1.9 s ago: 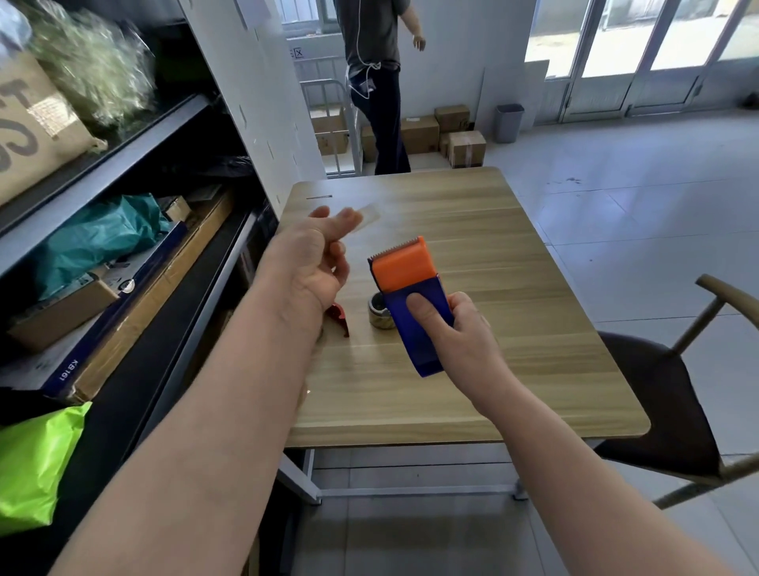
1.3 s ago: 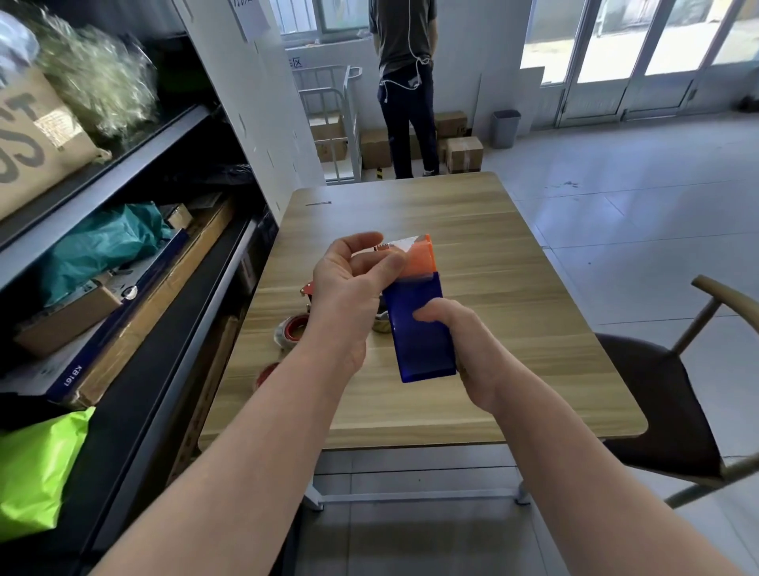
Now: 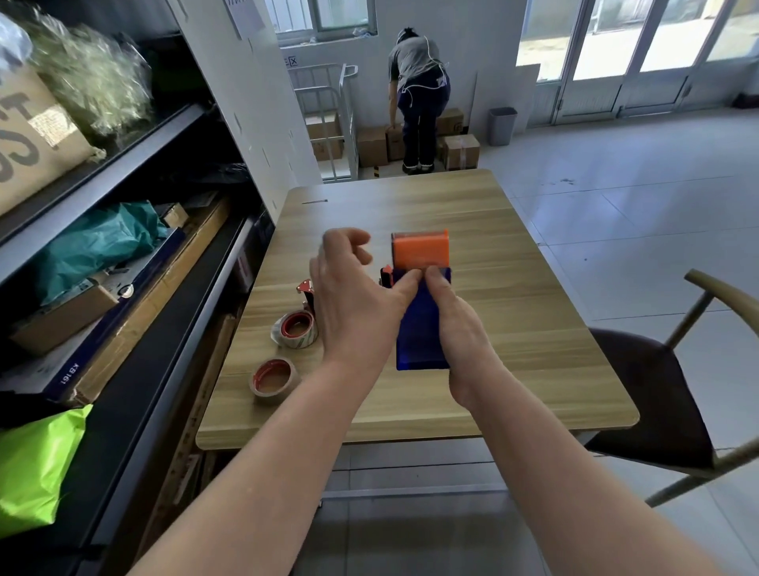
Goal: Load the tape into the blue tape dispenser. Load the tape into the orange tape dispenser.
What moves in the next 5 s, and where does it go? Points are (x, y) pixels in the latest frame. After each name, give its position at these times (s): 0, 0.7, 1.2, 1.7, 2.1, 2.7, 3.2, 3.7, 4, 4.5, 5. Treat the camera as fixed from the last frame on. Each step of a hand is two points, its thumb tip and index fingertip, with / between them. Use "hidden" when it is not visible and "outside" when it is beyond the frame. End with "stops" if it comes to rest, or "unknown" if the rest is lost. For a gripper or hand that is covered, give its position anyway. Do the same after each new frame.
blue tape dispenser with tape: (421, 302) (464, 318) (488, 315) (470, 287) (464, 309) (463, 320) (472, 297) stops
orange and grey tape dispenser: (387, 276) (387, 276) (387, 276) (387, 276) (387, 276) (387, 276) (387, 276) (387, 276) (387, 276) (382, 294) (378, 278)
left hand: (421, 267)/(369, 235) (474, 323)/(451, 321) (506, 336)/(482, 326) (467, 305)/(456, 301) (454, 320)/(448, 317) (454, 334)/(442, 324) (496, 314)/(488, 313) (398, 328)/(401, 330) (363, 338)/(366, 340) (345, 318)/(348, 318) (371, 283)/(356, 284)
right hand: (425, 268)/(403, 291) (517, 283)/(442, 306) (524, 295)/(466, 309) (500, 282)/(445, 298) (490, 328)/(485, 330) (506, 324)/(498, 324) (540, 312)/(533, 309) (466, 301)/(457, 302) (420, 314)/(414, 315) (389, 297)/(404, 314) (389, 291)/(384, 301)

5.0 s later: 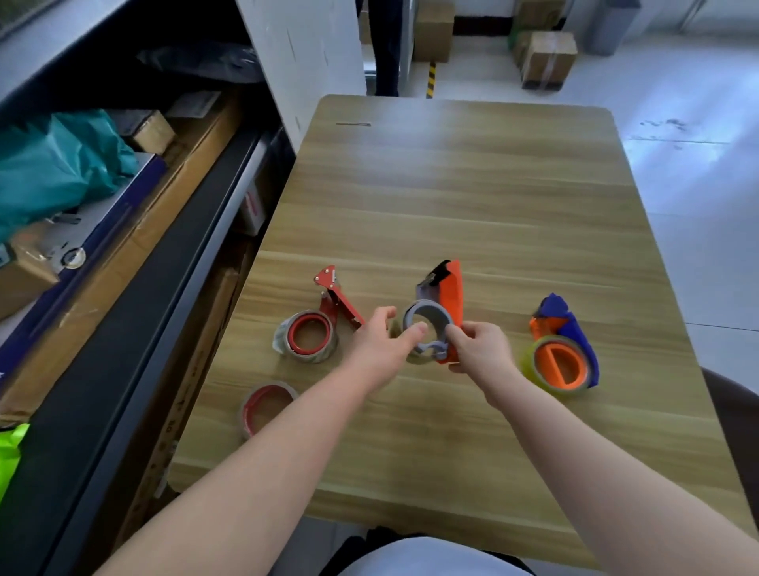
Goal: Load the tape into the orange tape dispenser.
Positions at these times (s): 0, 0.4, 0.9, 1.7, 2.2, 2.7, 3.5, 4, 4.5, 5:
orange and grey tape dispenser: (436, 314) (477, 323) (521, 349) (581, 375) (568, 378) (479, 385) (359, 354) (237, 477) hidden hidden
clear tape roll with green print: (422, 333) (442, 350) (488, 384) (539, 405) (486, 365) (316, 401) (266, 416) stops
left hand: (425, 323)/(399, 306) (436, 335)/(435, 320) (491, 380)/(483, 373) (515, 389)/(518, 397) (465, 368)/(475, 367) (302, 439)/(304, 432) (229, 407)/(217, 406) outside unknown
right hand: (447, 326)/(437, 338) (535, 333)/(523, 317) (539, 433)/(527, 376) (601, 394)/(566, 373) (570, 409)/(557, 387) (495, 415)/(475, 391) (380, 387)/(357, 368) (272, 507)/(235, 505) unknown

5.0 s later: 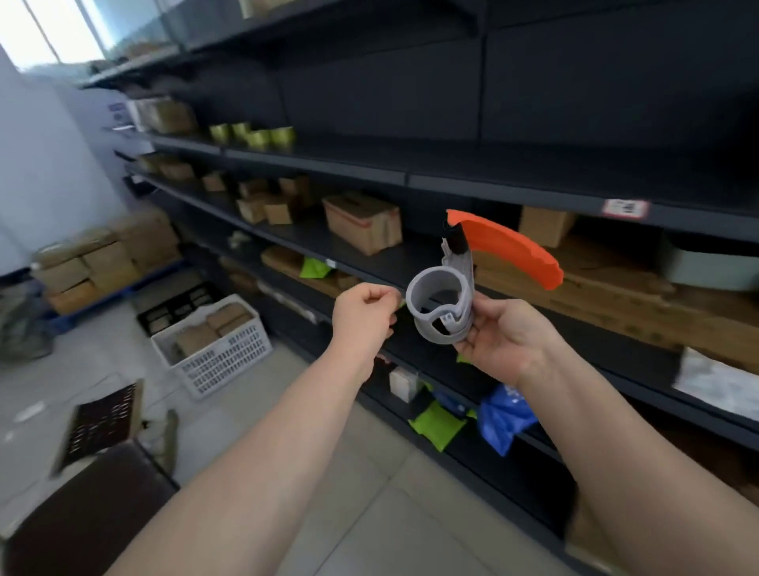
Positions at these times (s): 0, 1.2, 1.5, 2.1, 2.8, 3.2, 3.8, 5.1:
orange and grey tape dispenser: (460, 273) (297, 178) (267, 152) (270, 115) (273, 117) (279, 125) (296, 216) (418, 415)
yellow tape roll: (259, 139) (259, 139) (259, 139) (259, 139) (258, 126) (272, 113) (281, 184) (411, 363)
left hand: (393, 293)/(399, 295) (244, 189)/(248, 189) (212, 166)/(216, 165) (226, 131)/(228, 133) (253, 129)/(258, 125) (265, 114)/(265, 111) (273, 175)/(268, 174) (383, 342)/(387, 339)
right hand: (467, 304)/(449, 286) (305, 192)/(295, 185) (273, 165)/(266, 158) (272, 127)/(267, 120) (273, 129)/(272, 122) (277, 141)/(280, 132) (285, 225)/(301, 222) (392, 410)/(427, 410)

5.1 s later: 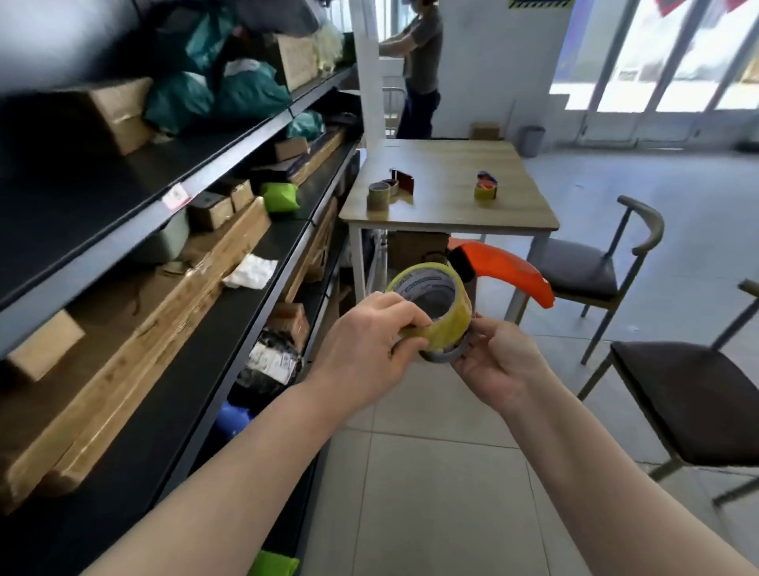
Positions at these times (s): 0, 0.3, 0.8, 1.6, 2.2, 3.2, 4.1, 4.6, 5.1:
orange and grey tape dispenser: (463, 289) (471, 265) (471, 178) (461, 135) (457, 146) (453, 128) (469, 116) (459, 124) (462, 135)
yellow tape roll: (429, 305) (444, 267) (454, 193) (452, 152) (449, 160) (450, 146) (455, 126) (448, 126) (462, 133)
left hand: (422, 341)/(425, 325) (438, 260)/(423, 235) (442, 168)/(452, 182) (442, 128)/(448, 139) (439, 140)/(441, 150) (443, 129)/(447, 136) (466, 117)/(450, 124) (461, 130)/(447, 116) (458, 112)/(450, 121)
right hand: (464, 322)/(443, 306) (469, 287)/(448, 276) (475, 165)/(452, 183) (464, 132)/(454, 141) (459, 140)/(454, 153) (461, 132)/(452, 131) (466, 119)/(456, 118) (460, 122)/(457, 118) (468, 106)/(457, 135)

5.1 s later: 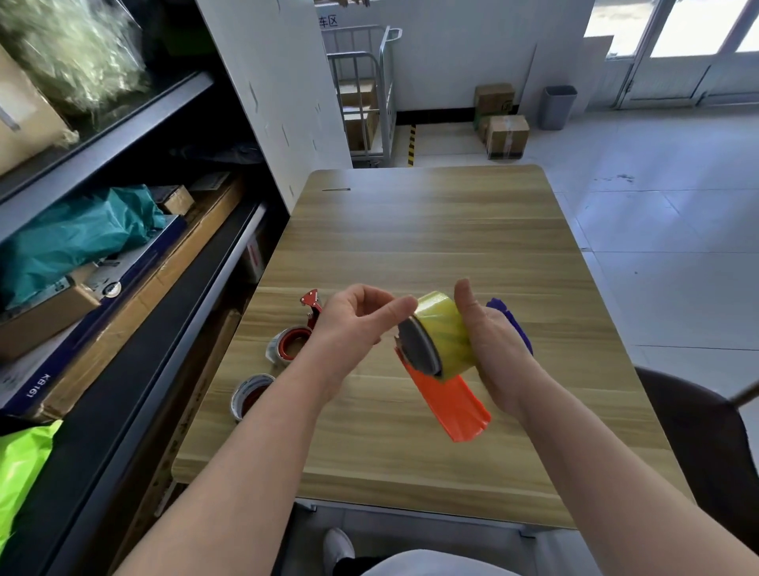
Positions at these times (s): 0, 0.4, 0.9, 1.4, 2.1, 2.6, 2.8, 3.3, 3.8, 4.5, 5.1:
orange and grey tape dispenser: (436, 371) (428, 372) (433, 370) (415, 313) (394, 341) (404, 377) (405, 377) (415, 372) (421, 370) (415, 303) (391, 307)
yellow tape roll: (439, 335) (431, 340) (425, 341) (408, 350) (418, 343) (414, 345) (407, 344) (407, 344) (408, 345) (408, 331) (397, 359)
left hand: (419, 302)/(399, 304) (398, 286)/(390, 305) (388, 285)/(381, 303) (400, 330)/(377, 280) (408, 327)/(389, 298) (381, 304)/(383, 305) (378, 301)/(381, 302) (392, 299)/(387, 306) (400, 301)/(394, 305) (395, 286)/(374, 287) (389, 309)/(371, 301)
right hand: (451, 279)/(425, 328) (441, 294)/(419, 327) (426, 327)/(407, 335) (416, 325)/(390, 336) (439, 291)/(417, 322) (430, 302)/(394, 330) (399, 362)/(384, 330) (402, 366)/(384, 330) (401, 368)/(385, 333) (402, 369)/(395, 335) (395, 381)/(384, 344)

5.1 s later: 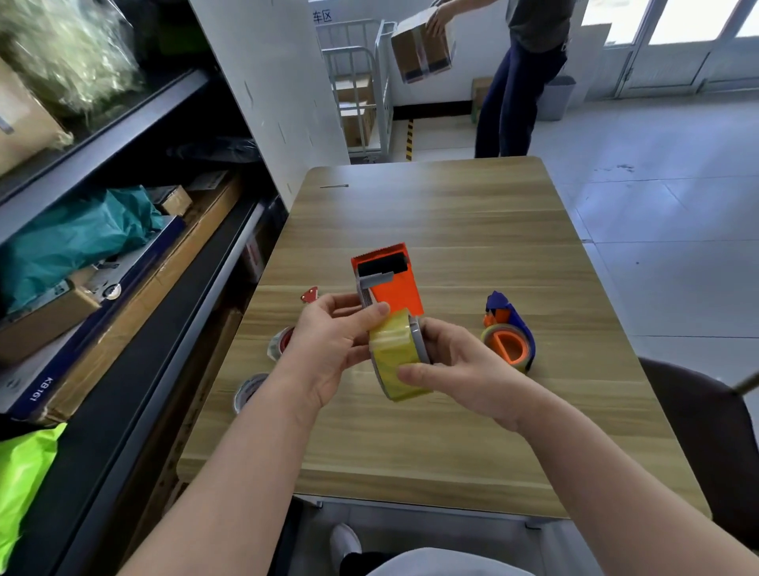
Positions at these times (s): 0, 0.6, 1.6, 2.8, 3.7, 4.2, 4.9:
orange and grey tape dispenser: (391, 302) (398, 271) (373, 325) (377, 291) (416, 290) (407, 285) (403, 326)
yellow tape roll: (398, 354) (406, 322) (396, 353) (420, 327) (454, 309) hidden hidden
left hand: (389, 304)/(371, 296) (394, 316)/(392, 312) (385, 260)/(373, 256) (342, 231)/(338, 233) (403, 317)/(414, 295) (410, 316)/(393, 300) (371, 249)/(360, 257)
right hand: (397, 376)/(386, 339) (395, 333)/(398, 320) (381, 360)/(385, 347) (417, 343)/(400, 317) (441, 257)/(404, 286) (391, 313)/(414, 262) (388, 357)/(404, 287)

